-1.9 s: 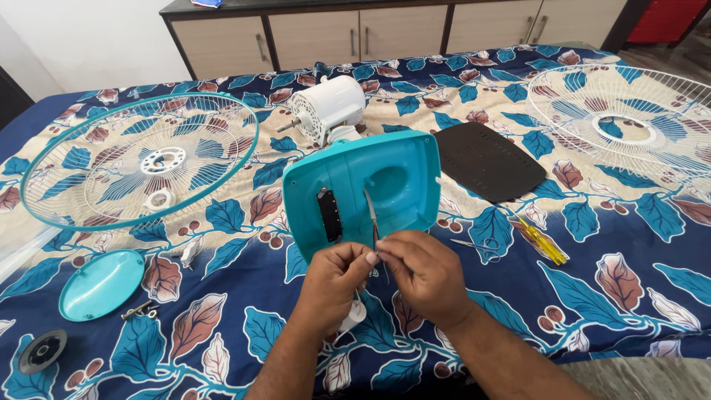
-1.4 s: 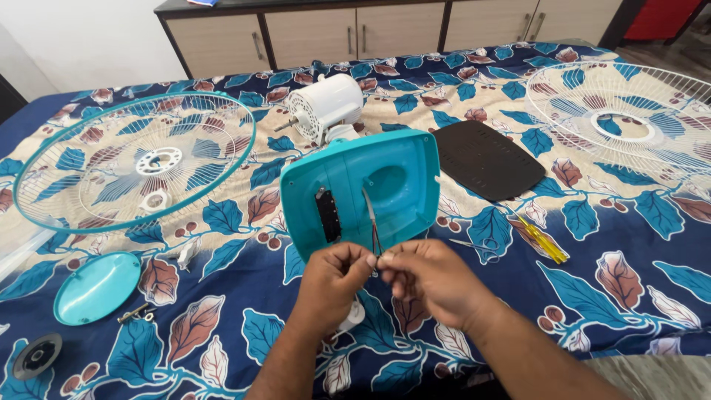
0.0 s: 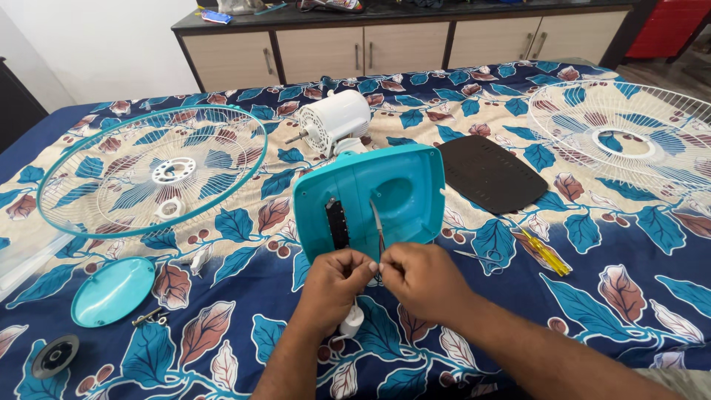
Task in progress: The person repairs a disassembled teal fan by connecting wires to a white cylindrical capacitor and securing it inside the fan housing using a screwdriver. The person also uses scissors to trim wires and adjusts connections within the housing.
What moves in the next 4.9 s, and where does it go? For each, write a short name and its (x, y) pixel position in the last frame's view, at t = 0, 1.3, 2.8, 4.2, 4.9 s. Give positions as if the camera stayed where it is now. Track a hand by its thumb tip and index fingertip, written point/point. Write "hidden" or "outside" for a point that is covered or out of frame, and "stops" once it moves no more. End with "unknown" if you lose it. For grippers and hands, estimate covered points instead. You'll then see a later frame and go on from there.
white cylindrical capacitor: (352, 320) (350, 332) (350, 340) stops
sleeved fan wire bundle: (380, 231) (380, 237) (381, 246) stops
left hand: (374, 265)/(372, 274) (375, 271)/(373, 285) (378, 285)/(374, 295) (370, 277)/(368, 290) (370, 279)/(367, 290)
right hand: (383, 267)/(386, 268) (388, 284)/(385, 272) (385, 287)/(385, 293) (387, 299)/(382, 283) (391, 284)/(383, 274)

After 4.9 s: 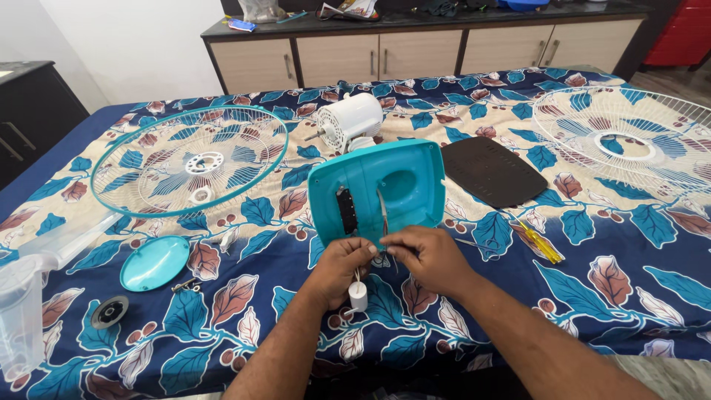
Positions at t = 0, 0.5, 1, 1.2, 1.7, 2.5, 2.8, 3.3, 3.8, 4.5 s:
right hand: (392, 250)/(386, 243) (382, 254)/(385, 250) (392, 252)/(386, 241) (392, 256)/(384, 248) (387, 250)/(386, 258) (387, 253)/(388, 265) (389, 253)/(388, 262) (384, 255)/(387, 260) (389, 260)/(390, 247) (393, 254)/(388, 252)

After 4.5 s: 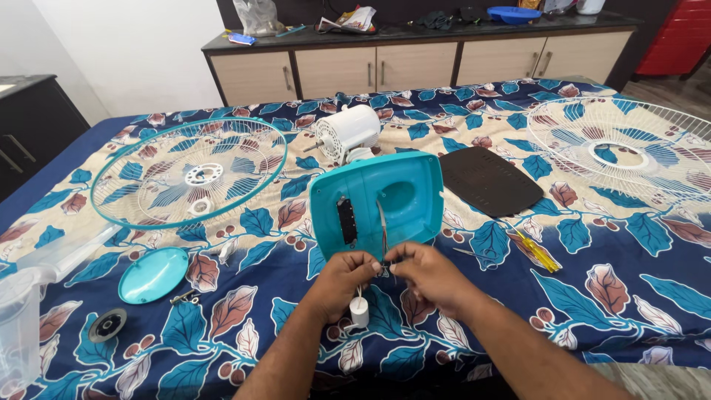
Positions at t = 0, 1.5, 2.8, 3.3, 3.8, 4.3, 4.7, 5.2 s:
white cylindrical capacitor: (359, 311) (356, 308) (364, 301) (368, 257) (382, 212) (383, 218) (388, 213) (382, 214)
sleeved fan wire bundle: (383, 228) (403, 218) stops
left hand: (380, 266)/(377, 275) (362, 332)/(359, 305) (357, 325)/(362, 285) (378, 284)/(365, 250) (398, 234)/(381, 210) (406, 227)/(384, 210) (396, 221)/(379, 212) (389, 228)/(378, 219)
right hand: (392, 268)/(388, 265) (451, 260)/(462, 257) (440, 272)/(431, 253) (452, 264)/(447, 258) (448, 259)/(448, 257) (417, 222)/(404, 202) (423, 211)/(424, 205) (416, 223)/(414, 211)

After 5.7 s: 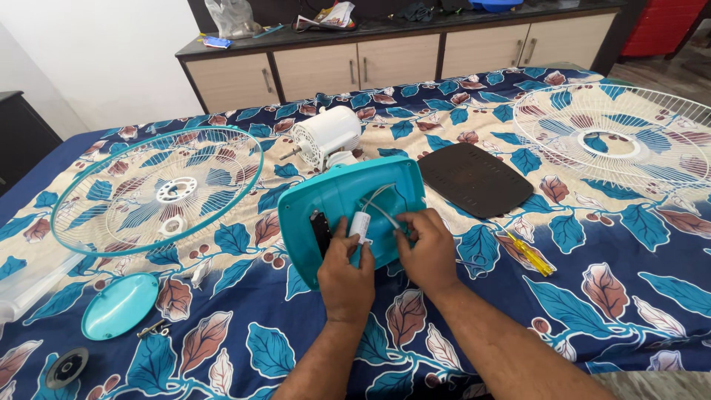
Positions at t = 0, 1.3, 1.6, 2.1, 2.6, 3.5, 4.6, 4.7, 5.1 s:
white cylindrical capacitor: (359, 227) (356, 236) stops
sleeved fan wire bundle: (392, 221) (385, 232) (376, 232) stops
left hand: (366, 244)/(356, 237) (370, 248)/(346, 224) (368, 250)/(347, 224) (370, 249)/(350, 224) (374, 252)/(352, 227) (371, 251)/(356, 231) (367, 247)/(356, 236) (367, 246)/(355, 233) (367, 245)/(352, 230)
right hand: (395, 233)/(398, 218) (398, 226)/(398, 214) (374, 252)/(376, 249) (381, 243)/(377, 235) (381, 244)/(380, 239) (379, 242)/(378, 234) (373, 239)/(371, 231) stops

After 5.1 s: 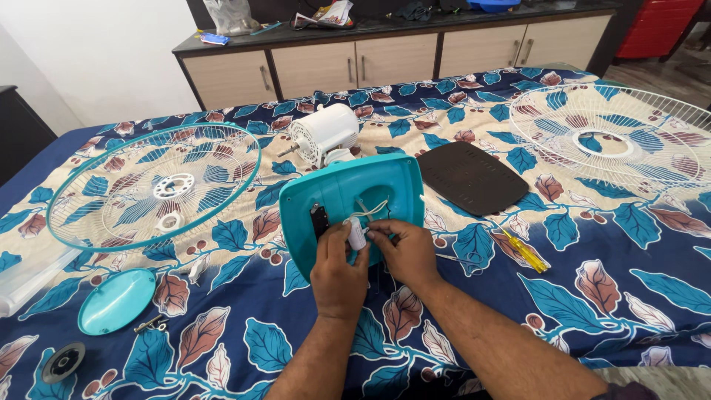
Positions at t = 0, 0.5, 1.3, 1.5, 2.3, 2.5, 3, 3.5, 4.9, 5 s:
yellow-handled screwdriver: (523, 252) (523, 252) (510, 232) (431, 258) (396, 265) (397, 263) (398, 260) (393, 258) (398, 272) (388, 260)
right hand: (370, 235)/(369, 225) (379, 227)/(379, 221) (504, 239)/(506, 226) (430, 267)/(428, 253) (391, 265)/(389, 245) (393, 266)/(391, 246) (394, 262)/(392, 246) (395, 260)/(388, 253) (392, 251)/(391, 263) (384, 257)/(390, 263)

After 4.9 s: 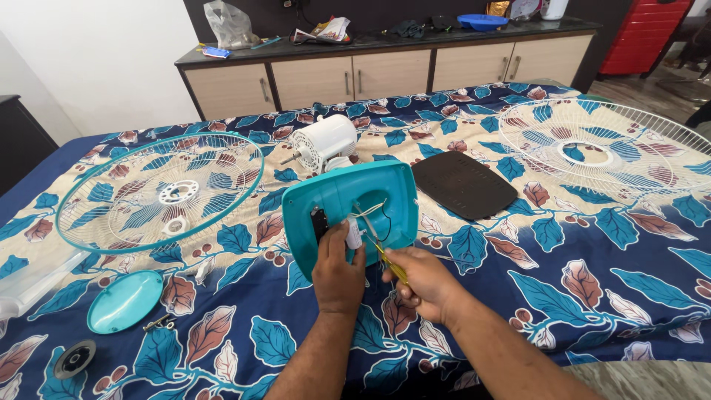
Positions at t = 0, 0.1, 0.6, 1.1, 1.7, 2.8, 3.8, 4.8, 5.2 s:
yellow-handled screwdriver: (396, 269) (386, 258) (395, 270) (393, 270) (383, 256) (383, 244) (384, 245) (382, 240) (382, 249)
left hand: (361, 244)/(346, 223) (361, 245)/(346, 223) (359, 244)/(345, 223) (359, 243)/(344, 221) (357, 244)/(336, 222) (300, 233)/(293, 222) (305, 233)/(302, 227) stops
right hand: (390, 251)/(389, 263) (382, 257)/(388, 262) (393, 247)/(383, 260) (387, 249)/(377, 263) (379, 259)/(382, 260) (383, 250)/(392, 253) (379, 248)/(387, 259) (382, 241)/(389, 247) (384, 240)/(378, 250)

